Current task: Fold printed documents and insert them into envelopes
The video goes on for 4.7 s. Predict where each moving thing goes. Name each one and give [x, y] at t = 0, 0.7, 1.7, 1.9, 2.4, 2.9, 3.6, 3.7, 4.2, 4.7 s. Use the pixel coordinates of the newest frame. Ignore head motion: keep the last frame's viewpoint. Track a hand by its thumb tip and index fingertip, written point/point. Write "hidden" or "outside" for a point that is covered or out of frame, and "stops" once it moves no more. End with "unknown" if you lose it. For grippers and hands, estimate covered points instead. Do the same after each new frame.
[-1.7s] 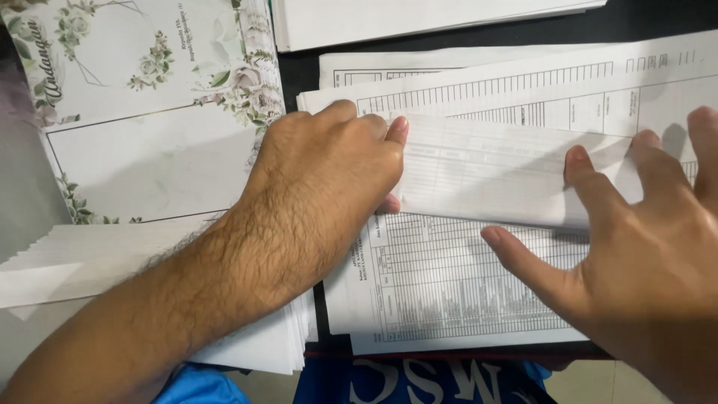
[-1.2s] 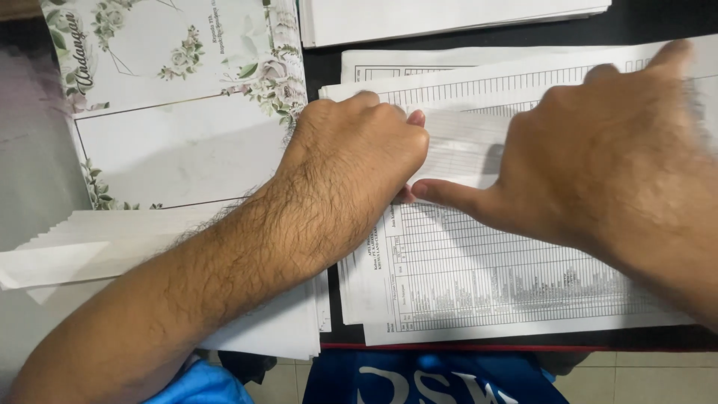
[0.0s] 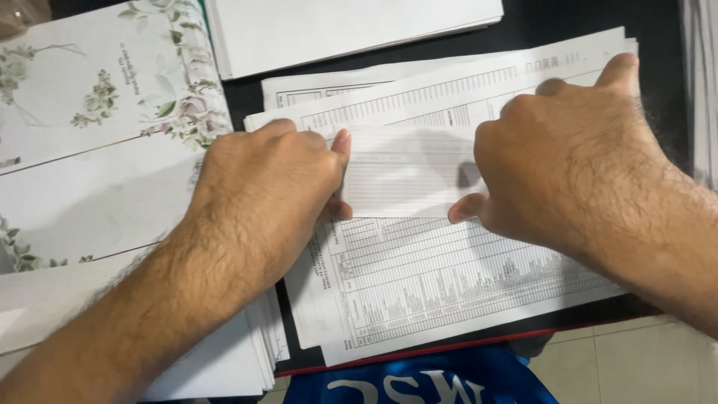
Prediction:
folded printed document: [449, 172] [448, 174] [464, 169] [462, 170] [462, 171] [457, 170] [458, 170] [458, 172] [458, 169] [462, 168]
white envelope with blue-printed seal strip: [353, 25] [353, 25] [353, 25] [353, 25] [353, 25] [353, 25] [353, 25] [353, 25] [353, 25] outside
left hand: [345, 171]/[307, 188] [332, 216]/[327, 144] [350, 209]/[345, 123] [339, 204]/[344, 120] [339, 217]/[340, 127] [338, 219]/[339, 126] [337, 219]/[340, 125] [338, 219]/[341, 123] [364, 94]/[342, 14] [298, 53]/[333, 28]
right hand: [449, 216]/[536, 200] [569, 223]/[587, 138] [379, 227]/[374, 125] [376, 229]/[373, 126] [362, 230]/[367, 118] [449, 222]/[454, 123] [573, 219]/[583, 129] [570, 219]/[584, 131] [565, 216]/[583, 123] [497, 231]/[494, 135]

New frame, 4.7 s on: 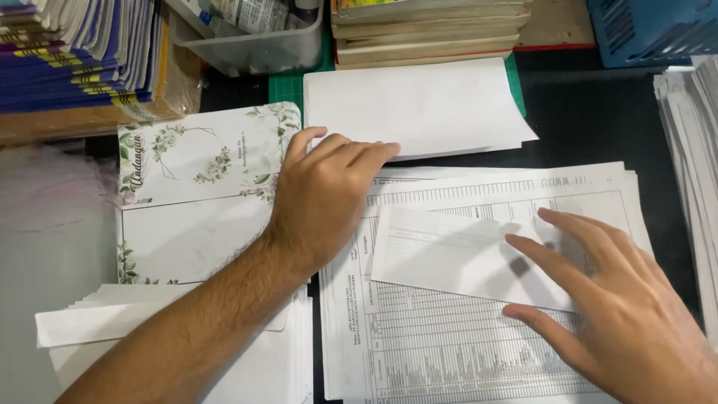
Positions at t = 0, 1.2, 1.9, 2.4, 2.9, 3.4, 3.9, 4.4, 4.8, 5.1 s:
folded printed document: [482, 258] hidden hidden hidden hidden hidden hidden [533, 252] [512, 261] [515, 262]
white envelope with blue-printed seal strip: [415, 110] [460, 265] [446, 255] [455, 266] [457, 281] [459, 280] [470, 229] [447, 270] [416, 268] [410, 268]
left hand: [364, 158]/[393, 147] [416, 250]/[455, 207] [446, 298]/[446, 211] [443, 287]/[446, 247] [446, 279]/[440, 254] [446, 283]/[450, 255] [453, 225]/[472, 228] [431, 265]/[457, 259] [443, 287]/[436, 279] [444, 283]/[429, 279]
right hand: [511, 318]/[510, 236] [560, 259]/[552, 222] [561, 247]/[570, 215] [563, 259]/[574, 211] [570, 264]/[582, 214] [572, 266]/[585, 215] [590, 239]/[599, 192] [530, 301]/[547, 228] [538, 265]/[552, 238] [511, 303]/[534, 235]

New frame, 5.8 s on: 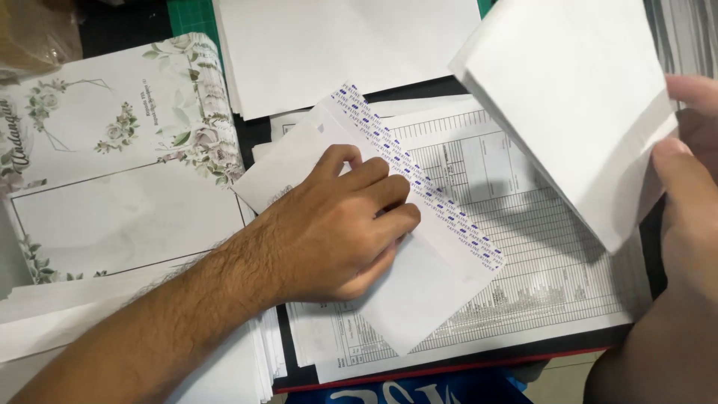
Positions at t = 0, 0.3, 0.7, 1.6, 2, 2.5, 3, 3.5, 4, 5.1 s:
folded printed document: [572, 112] [443, 179] [512, 114] [442, 197] [439, 173] [417, 195] hidden hidden hidden hidden
white envelope with blue-printed seal strip: [372, 221] [377, 220] [380, 221] [388, 231] [395, 215] [391, 225] [400, 234] [400, 237] [395, 233] hidden
left hand: [392, 242]/[398, 223] [404, 236]/[416, 218] [409, 237]/[400, 227] [412, 250]/[406, 243] [406, 243]/[410, 242] [419, 237]/[423, 241] [414, 240]/[425, 243] [411, 239]/[423, 247] [424, 239]/[428, 240] [403, 230]/[396, 158]
right hand: [666, 145]/[669, 84] [503, 276]/[495, 142] [588, 182]/[573, 156] [495, 203]/[498, 186] [501, 202]/[509, 185] [461, 241]/[456, 230] [459, 246]/[450, 230] [445, 256]/[434, 251] [468, 238]/[472, 173] unknown

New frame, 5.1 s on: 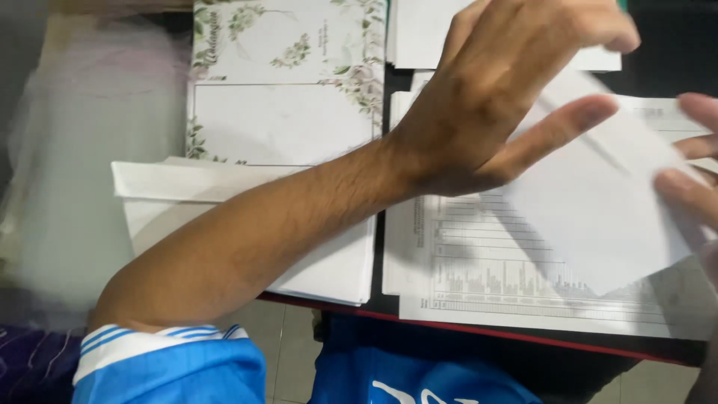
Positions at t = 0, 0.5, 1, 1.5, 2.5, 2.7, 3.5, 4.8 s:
white envelope with blue-printed seal strip: hidden [484, 257] [391, 271] [422, 210] [245, 215] [232, 216] [230, 241] [246, 224]

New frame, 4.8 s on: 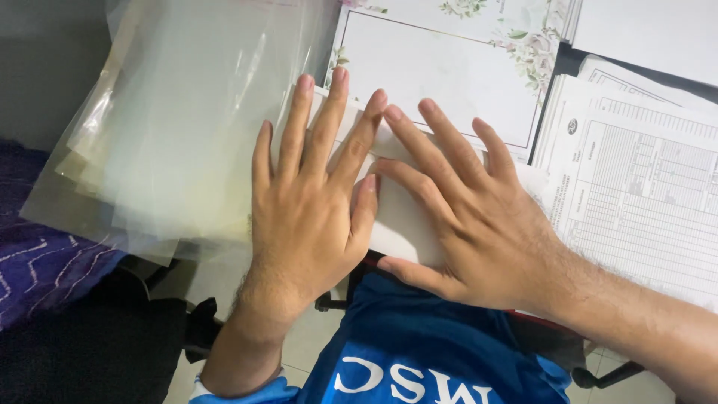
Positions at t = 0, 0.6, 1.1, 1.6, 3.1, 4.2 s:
left hand: [372, 173]/[380, 97] [372, 172]/[378, 94] [373, 173]/[378, 96] [374, 181]/[378, 99] [400, 200]/[367, 141] [393, 193]/[370, 139]
right hand: [380, 268]/[375, 154] [383, 261]/[373, 149] [385, 257]/[374, 148] [387, 270]/[377, 154] [386, 266]/[388, 153] [376, 267]/[392, 153]

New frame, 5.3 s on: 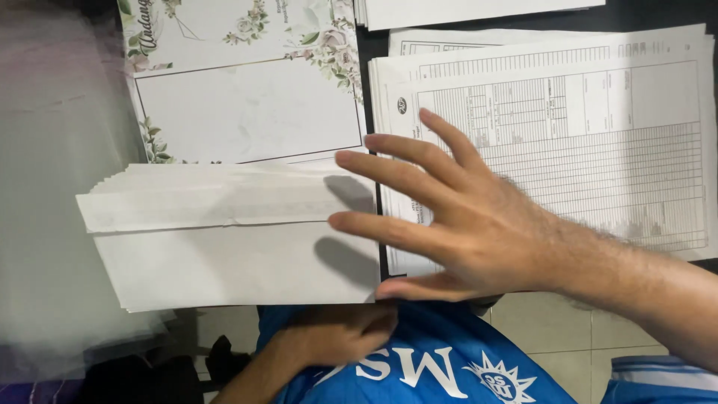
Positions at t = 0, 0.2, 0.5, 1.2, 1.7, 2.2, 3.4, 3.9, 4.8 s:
left hand: [393, 317]/[385, 322] [405, 276]/[400, 279] [412, 266]/[412, 267] [417, 293]/[426, 289] [517, 389]/[530, 359] [522, 268]/[522, 206] [519, 295]/[517, 209] [504, 291]/[527, 206] [495, 347]/[475, 329]
right hand: [373, 298]/[336, 216] [366, 301]/[314, 198] [401, 154]/[390, 129] [404, 142]/[400, 124] [472, 195]/[460, 150] [508, 188]/[501, 131] [495, 175]/[484, 129] [539, 182]/[536, 134] [525, 169]/[527, 131]

